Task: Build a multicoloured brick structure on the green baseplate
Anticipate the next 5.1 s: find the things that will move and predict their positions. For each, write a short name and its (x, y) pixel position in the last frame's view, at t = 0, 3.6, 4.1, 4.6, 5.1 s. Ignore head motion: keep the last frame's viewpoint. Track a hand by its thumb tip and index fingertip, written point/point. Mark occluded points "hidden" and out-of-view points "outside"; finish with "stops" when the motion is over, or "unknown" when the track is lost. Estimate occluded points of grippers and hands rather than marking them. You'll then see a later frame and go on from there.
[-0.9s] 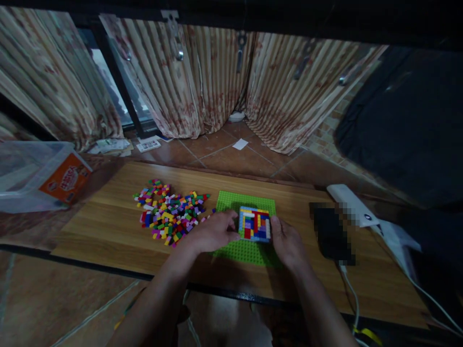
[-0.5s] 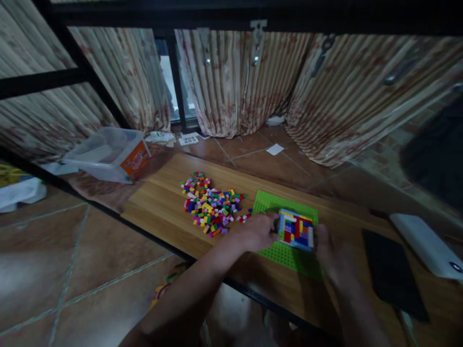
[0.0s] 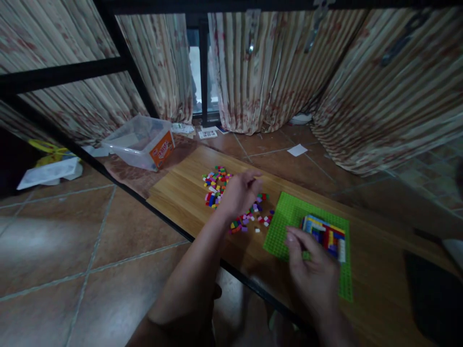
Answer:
right hand: (293, 239)/(286, 233) (343, 230)/(343, 232) (337, 233)/(341, 234) (349, 230)/(344, 232) (350, 228)/(342, 228)

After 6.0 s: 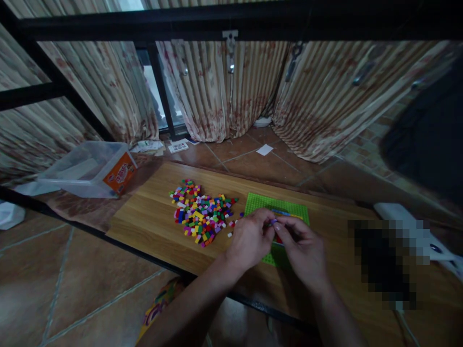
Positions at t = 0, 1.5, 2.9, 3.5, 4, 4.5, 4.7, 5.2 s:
small purple brick: (273, 221) (281, 224) (299, 228) (295, 227) (296, 230) (298, 229) stops
left hand: (271, 227)/(276, 224) (278, 229)/(282, 227) (265, 229)/(267, 225) (267, 236)/(269, 232) (266, 236)/(267, 233) stops
right hand: (275, 226)/(274, 222) (282, 226)/(278, 223) (302, 227)/(296, 228) (299, 228)/(295, 229) (298, 228)/(300, 229) stops

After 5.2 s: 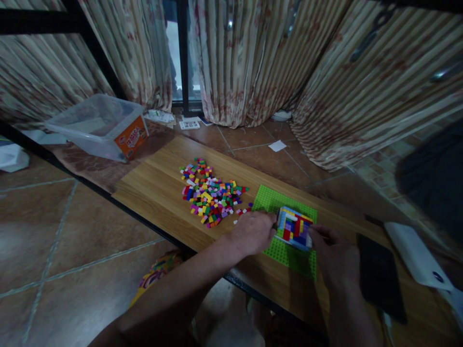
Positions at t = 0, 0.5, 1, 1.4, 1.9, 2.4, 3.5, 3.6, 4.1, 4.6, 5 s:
left hand: (273, 230)/(272, 228) (273, 230)/(272, 229) (273, 230)/(273, 227) (273, 231)/(273, 228) (271, 229)/(272, 226) (221, 203)/(229, 204) (278, 216)/(284, 219) (277, 216)/(284, 218) (251, 204)/(256, 208) (203, 182)/(205, 182) (194, 184)/(189, 186)
right hand: (310, 229)/(309, 229) (309, 229)/(309, 229) (310, 224)/(310, 228) (304, 224)/(308, 227) (308, 224)/(304, 228) (306, 222)/(303, 226) (319, 220)/(304, 225) (319, 220)/(304, 225) (310, 222)/(305, 226) stops

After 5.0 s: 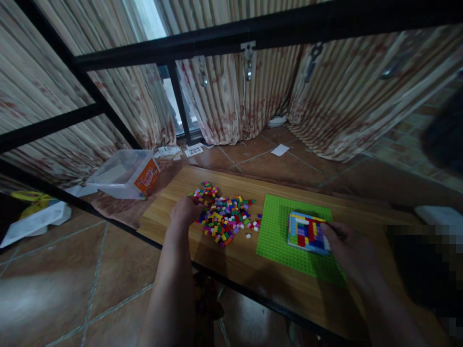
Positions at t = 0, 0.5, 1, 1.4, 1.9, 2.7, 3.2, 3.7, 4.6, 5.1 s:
long yellow brick: hidden hidden hidden hidden (275, 215) (304, 221) stops
left hand: (204, 207)/(201, 209) (207, 207)/(203, 209) (211, 213)/(213, 212) (215, 218)/(218, 214) (271, 218)/(272, 219) (284, 222)/(295, 216) (288, 226)/(295, 218) (290, 228)/(300, 220) (296, 228)/(303, 221) (299, 233)/(301, 223)
right hand: (323, 224)/(322, 228) (323, 225)/(322, 226) (323, 226)/(322, 228) (323, 225)/(322, 227) (335, 220)/(327, 219) (313, 223)/(307, 224) (311, 223)/(303, 223) (311, 220)/(302, 223) (314, 219)/(319, 212) (311, 219)/(313, 213)

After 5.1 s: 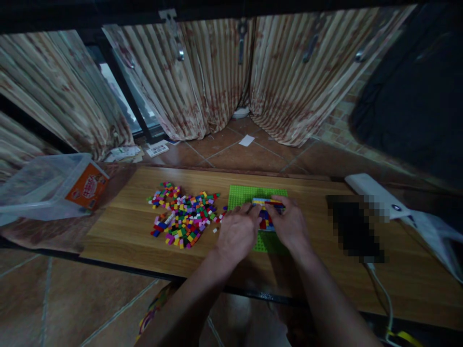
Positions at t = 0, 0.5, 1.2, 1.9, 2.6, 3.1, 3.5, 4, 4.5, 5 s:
left hand: (259, 219)/(261, 209) (259, 223)/(259, 209) (176, 203)/(179, 204) (189, 206)/(191, 208) (262, 214)/(268, 215) (262, 213)/(267, 216) (262, 212)/(266, 218) (256, 211)/(260, 205) (255, 208)/(258, 208) (248, 203)/(252, 201)
right hand: (268, 203)/(271, 198) (268, 203)/(269, 198) (287, 199)/(284, 198) (282, 199)/(279, 200) (281, 198)/(277, 198) (278, 201)/(274, 198) (274, 203)/(272, 201) (269, 207)/(271, 201) (268, 207)/(271, 201) (277, 204)/(277, 199)

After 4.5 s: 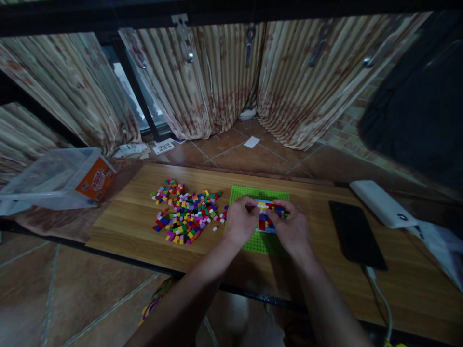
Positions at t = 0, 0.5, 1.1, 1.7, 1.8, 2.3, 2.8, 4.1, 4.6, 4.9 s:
small lilac brick: hidden hidden hidden (202, 229) (204, 227) (211, 221) (283, 210) (274, 213) (262, 217) (262, 217)
left hand: (256, 209)/(259, 209) (249, 203)/(253, 202) (179, 178)/(178, 178) (152, 181)/(151, 180) (154, 181)/(152, 180) (174, 182)/(172, 181) (201, 185)/(199, 184) stops
right hand: (269, 208)/(272, 203) (278, 206)/(278, 201) (219, 236)/(212, 231) (204, 230)/(201, 227) (204, 230)/(203, 229) (213, 222)/(210, 224) (284, 212)/(282, 211) (276, 215)/(274, 215) (266, 215)/(265, 215) (267, 214)/(266, 214)

